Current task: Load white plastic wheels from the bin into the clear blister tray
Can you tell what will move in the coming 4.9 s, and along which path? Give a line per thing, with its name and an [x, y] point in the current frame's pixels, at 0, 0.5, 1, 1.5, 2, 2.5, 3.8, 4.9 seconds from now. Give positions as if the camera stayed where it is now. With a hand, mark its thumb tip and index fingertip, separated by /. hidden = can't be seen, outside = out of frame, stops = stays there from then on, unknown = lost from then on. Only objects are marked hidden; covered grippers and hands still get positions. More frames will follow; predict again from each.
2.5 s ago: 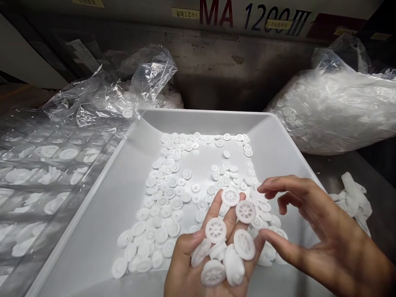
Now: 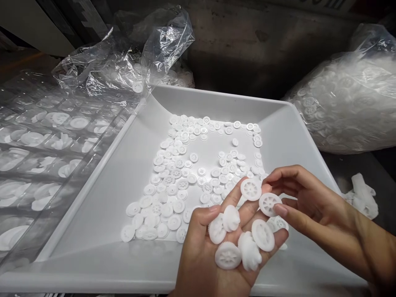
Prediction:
handful of white plastic wheels: [244, 228] [239, 224] [238, 219] [237, 219] [237, 219] [233, 236] [246, 224] [236, 217]
left hand: [221, 203]/[244, 181] [217, 197]/[243, 179] [214, 198]/[237, 176] [213, 197]/[234, 176] [215, 197]/[229, 176] [230, 201]/[248, 200] [227, 195]/[251, 178] [211, 192]/[248, 176]
right hand: [277, 205]/[268, 181] [267, 250]/[262, 219] [294, 272]/[269, 239] [285, 247]/[273, 241] [308, 248]/[305, 252] [240, 232]/[237, 229] [254, 220]/[247, 195] unknown

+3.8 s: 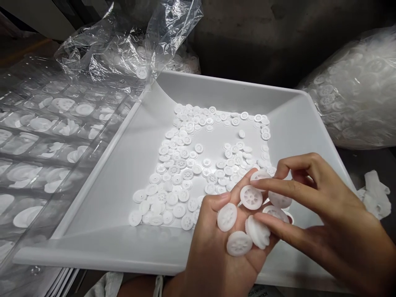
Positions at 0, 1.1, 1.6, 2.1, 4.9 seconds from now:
handful of white plastic wheels: [252, 214] [243, 207] [240, 207] [238, 206] [241, 209]
left hand: [234, 185]/[259, 168] [217, 181]/[256, 166] [217, 185]/[240, 164] [214, 184]/[237, 163] [218, 187]/[243, 160]

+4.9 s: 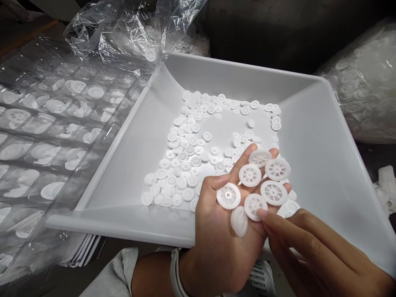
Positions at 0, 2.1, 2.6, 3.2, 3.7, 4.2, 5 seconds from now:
handful of white plastic wheels: [254, 190] [256, 192] [257, 192] [253, 193] [254, 194] [254, 196] [257, 198]
white plastic wheel: hidden hidden hidden [320, 242] [307, 214] [316, 217] [313, 209]
left hand: [231, 168]/[256, 143] [233, 172]/[257, 146] [233, 172]/[257, 146] [234, 170]/[254, 150] [233, 172]/[255, 149] [230, 173]/[253, 155] [232, 171]/[263, 150]
right hand: [274, 240]/[260, 218] outside/[267, 243] [290, 291]/[268, 243] [309, 232]/[340, 236] [296, 221]/[309, 210] [295, 223]/[312, 208] [296, 216]/[315, 197]

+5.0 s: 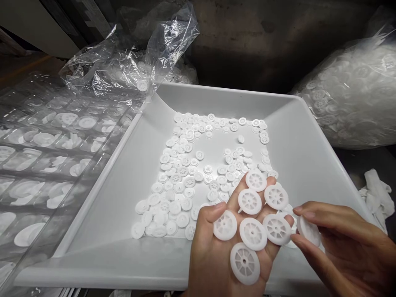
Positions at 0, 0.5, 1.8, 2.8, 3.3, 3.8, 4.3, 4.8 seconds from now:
handful of white plastic wheels: [252, 224] [251, 221] [253, 225] [255, 221] [310, 201] [295, 236] [301, 245] [298, 244]
white plastic wheel: [308, 230] [310, 232] [249, 226] [250, 222] hidden hidden hidden hidden
left hand: [225, 196]/[254, 170] [227, 191]/[252, 169] [234, 197]/[255, 173] [234, 196]/[255, 173] [340, 222]/[364, 193] [343, 257]/[294, 195] [298, 234]/[272, 182] [259, 204]/[257, 181]
right hand: [294, 238]/[306, 218] [290, 235]/[303, 217] [272, 251]/[273, 231] [376, 236]/[348, 190] unknown

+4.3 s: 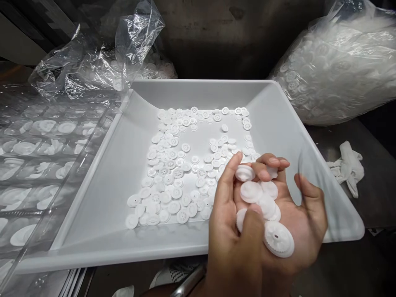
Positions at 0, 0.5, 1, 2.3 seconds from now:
handful of white plastic wheels: [261, 206] [259, 206] [260, 210] [229, 203]
left hand: [255, 197]/[237, 159] [227, 179]/[227, 160] [215, 177]/[219, 170] [217, 177]/[226, 157]
right hand: [304, 178]/[290, 172] [299, 172]/[291, 170] [295, 172]/[291, 177] [265, 212]/[265, 219]

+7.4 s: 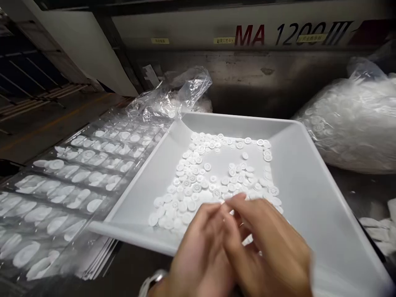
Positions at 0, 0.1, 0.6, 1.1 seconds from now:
handful of white plastic wheels: hidden [231, 213] [235, 218] [238, 220]
left hand: [220, 204]/[237, 202] [230, 194]/[248, 194] [229, 200]/[241, 185] [231, 201]/[241, 188]

